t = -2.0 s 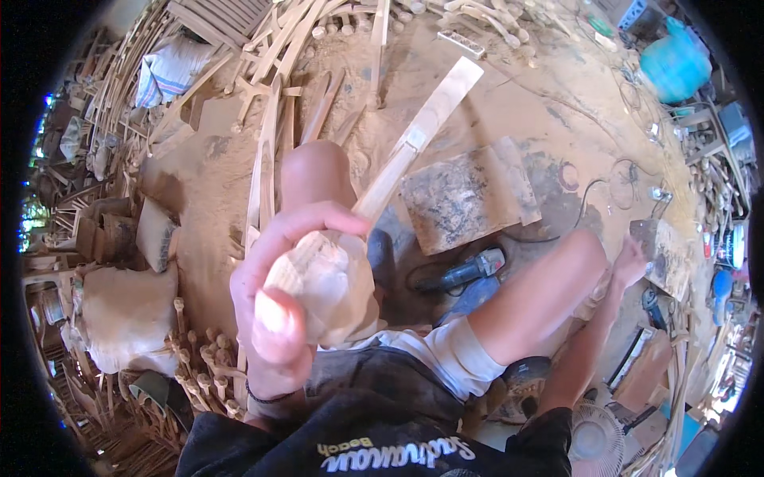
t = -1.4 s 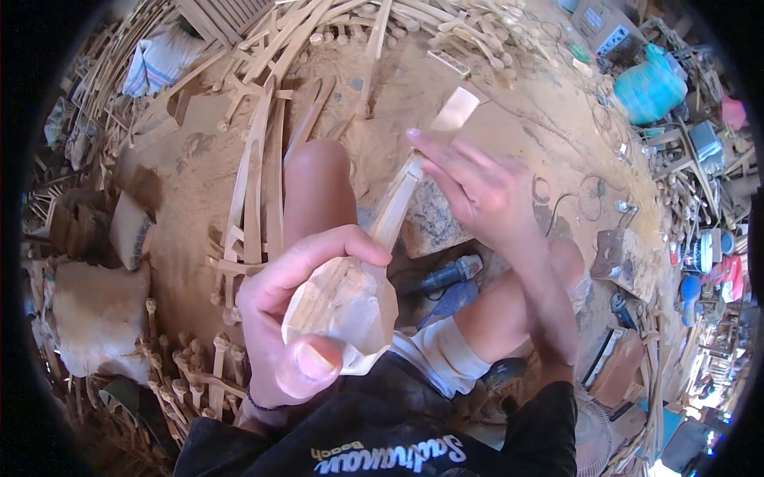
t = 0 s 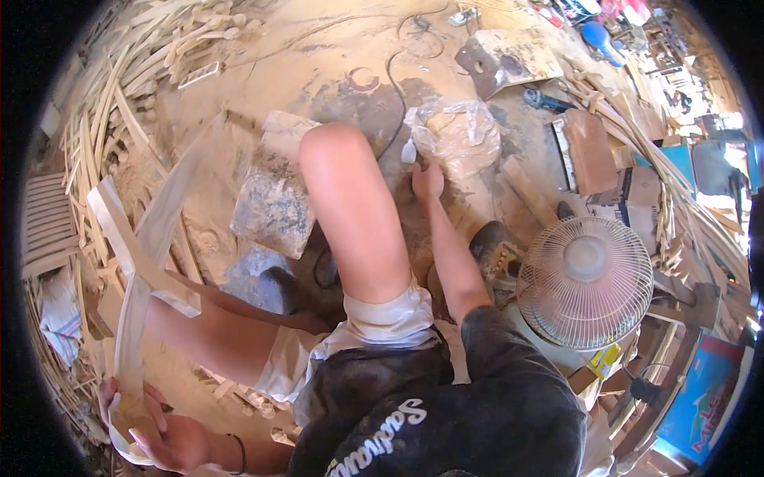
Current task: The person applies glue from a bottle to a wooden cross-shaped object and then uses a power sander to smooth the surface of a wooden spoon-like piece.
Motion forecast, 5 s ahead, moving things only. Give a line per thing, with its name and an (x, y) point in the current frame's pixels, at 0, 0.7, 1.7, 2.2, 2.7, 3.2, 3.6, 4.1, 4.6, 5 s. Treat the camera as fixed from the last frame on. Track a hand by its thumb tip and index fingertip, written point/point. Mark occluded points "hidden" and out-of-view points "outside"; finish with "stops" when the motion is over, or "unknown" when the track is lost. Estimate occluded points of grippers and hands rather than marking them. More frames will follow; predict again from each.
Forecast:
wooden sword with crossguard: (143, 272) (137, 315) (131, 377) (130, 373) (136, 342) (135, 295) (123, 281) (87, 316) (97, 366) (98, 317)
white glue bottle: (408, 151) (391, 120) (196, 320) (209, 311) (390, 134) (393, 175) stops
left hand: (129, 425)/(111, 388) (180, 450)/(134, 431) outside outside outside/(148, 475) outside/(135, 454) (201, 453)/(142, 434) (172, 438)/(124, 417) (168, 431)/(131, 417) (151, 433)/(98, 378)
right hand: (415, 164)/(423, 165) (384, 130)/(386, 117) (206, 330)/(192, 307) (216, 325)/(202, 299) (386, 145)/(393, 136) (426, 157)/(432, 153) (440, 134)/(449, 135) (229, 115)/(213, 103) (171, 303)/(128, 266) (320, 44)/(320, 37)

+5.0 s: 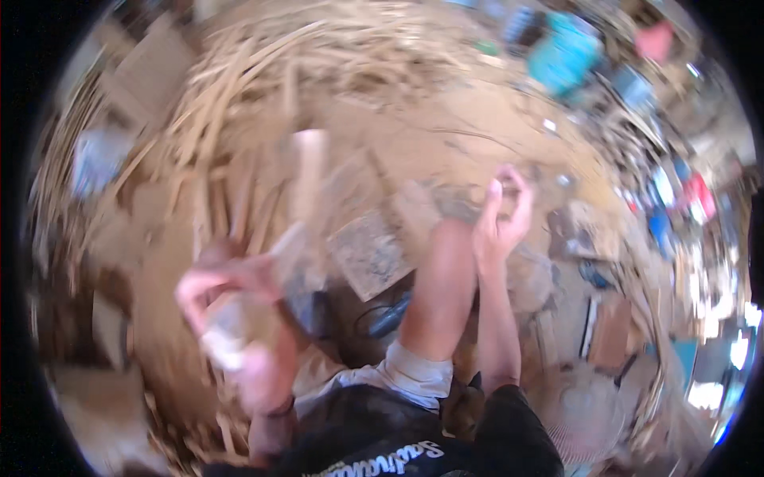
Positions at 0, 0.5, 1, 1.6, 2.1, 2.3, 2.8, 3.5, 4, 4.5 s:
wooden sword with crossguard: (298, 238) (287, 229) (284, 243) (258, 256) (309, 248) (317, 251) (311, 256) (293, 279) (293, 278) (297, 270)
white glue bottle: (459, 280) (459, 280) (459, 280) (459, 280) (459, 280) (459, 280) (478, 251) (372, 288) (368, 289) (409, 277)
left hand: (270, 357)/(220, 273) (213, 309)/(188, 250) (306, 375)/(233, 337) (317, 389)/(239, 345) (296, 389)/(246, 348) (267, 382)/(221, 349) (349, 402)/(269, 375) (364, 427)/(291, 407) (355, 429)/(284, 408) (346, 426)/(260, 402)
right hand: (505, 184)/(500, 172) (487, 266)/(489, 270) (491, 216)/(493, 209) (324, 269)/(303, 226) (380, 271)/(382, 253) (499, 279)/(491, 285) (476, 252)/(482, 249) (355, 297)/(375, 274) (350, 298)/(370, 277) (399, 281)/(411, 268)

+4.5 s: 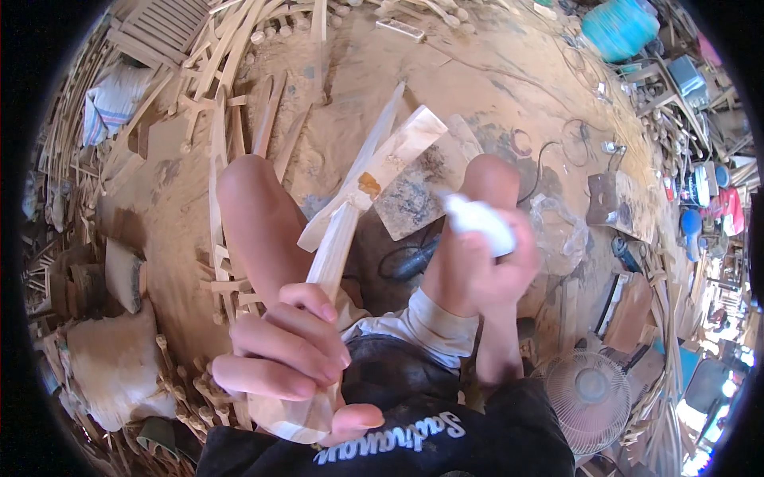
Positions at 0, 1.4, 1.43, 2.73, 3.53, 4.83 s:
wooden sword with crossguard: (358, 193) (396, 113) (389, 119) (341, 204) (436, 239) (419, 142)
left hand: (399, 415)/(287, 386) (366, 348)/(255, 282) (365, 359)/(255, 290) (415, 400)/(363, 381) (363, 151)/(366, 146) (515, 68)/(484, 42)
right hand: (467, 226)/(484, 213) (575, 165)/(581, 161) (575, 158)/(581, 153) (408, 224)/(426, 169) (440, 302)/(430, 286) (548, 230)/(550, 229)

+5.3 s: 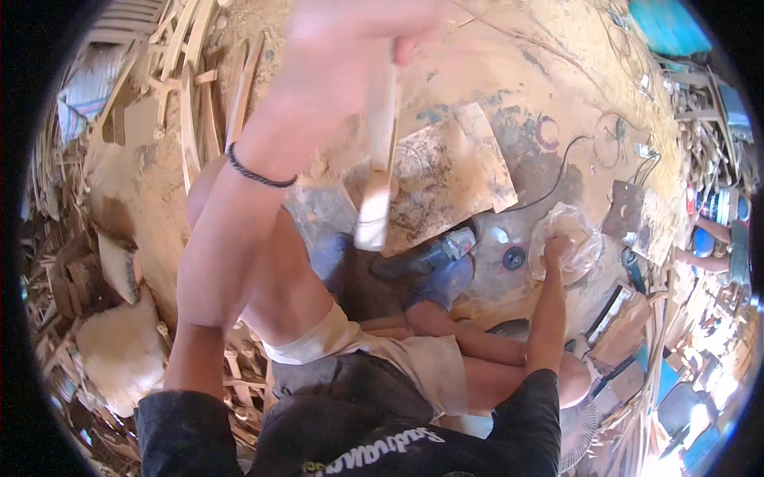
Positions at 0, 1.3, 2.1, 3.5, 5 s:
wooden sword with crossguard: (380, 173) (395, 144) (407, 204) (444, 76) (425, 36)
left hand: (454, 6)/outside outside (449, 207)/(441, 230) (475, 120)/(445, 134) (463, 93)/(419, 106)
right hand: (554, 237)/(557, 238) (518, 310)/(516, 297) (492, 312)/(489, 300) (357, 332)/(409, 292) (428, 282)/(464, 268)

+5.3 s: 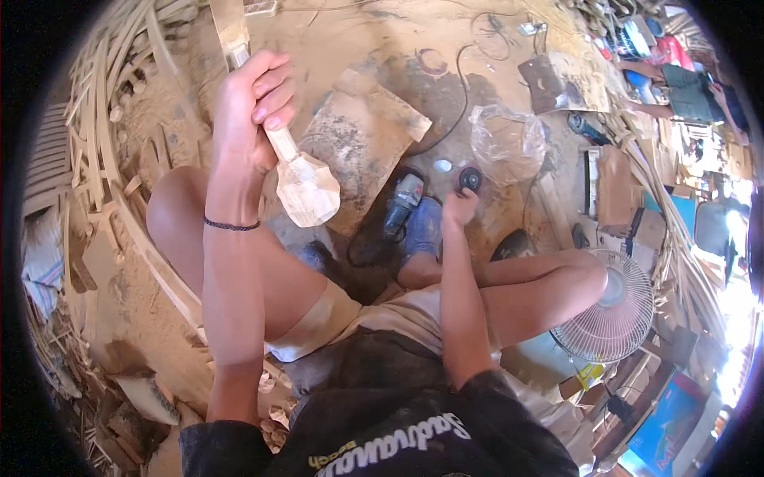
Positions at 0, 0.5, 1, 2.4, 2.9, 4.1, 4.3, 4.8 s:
wooden sword with crossguard: (234, 38) (251, 52) (318, 136) (316, 136) (319, 130) (254, 37) (281, 47) (284, 42)
white glue bottle: (443, 165) (459, 155) (378, 228) (391, 246) (401, 252) (450, 182) stops
left hand: (298, 50)/(271, 73) (307, 56)/(276, 88) (332, 49)/(310, 78) (315, 45)/(293, 72) (309, 42)/(285, 73) (289, 52)/(267, 75) (314, 55)/(285, 77) (320, 58)/(297, 75)
right hand: (460, 190)/(473, 190) (452, 156)/(461, 149) (370, 234)/(392, 215) (373, 248)/(395, 234) (380, 257)/(401, 240) (511, 149)/(509, 152) (502, 139)/(504, 142) (450, 115)/(448, 105)

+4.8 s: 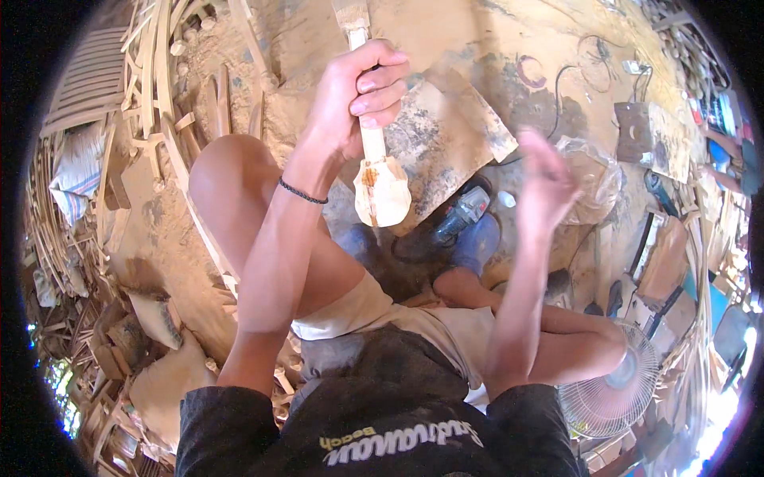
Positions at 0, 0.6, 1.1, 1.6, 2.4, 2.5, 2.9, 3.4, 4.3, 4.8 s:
wooden sword with crossguard: (355, 24) (325, 28) (314, 24) (326, 24) (319, 28) (313, 32) (318, 38) (329, 60) (360, 190) (364, 186)
white glue bottle: (506, 199) (506, 199) (506, 199) (506, 199) (506, 199) (506, 199) (506, 199) (520, 235) (431, 279) (431, 281)
left hand: (399, 53)/(366, 70) (385, 53)/(342, 84) (378, 54)/(331, 82) (386, 55)/(341, 82) (382, 72)/(338, 97) (374, 77)/(329, 104) (379, 79)/(330, 107) (388, 73)/(349, 85) (400, 80)/(368, 99) (401, 77)/(375, 81)
right hand: (532, 147)/(533, 135) (387, 254)/(390, 220) (378, 267)/(392, 235) (376, 277)/(393, 240) (388, 264)/(405, 204) (444, 222)/(454, 189) (513, 209)/(522, 211) (503, 232)/(508, 218) (400, 271)/(426, 273) (399, 270)/(425, 271)

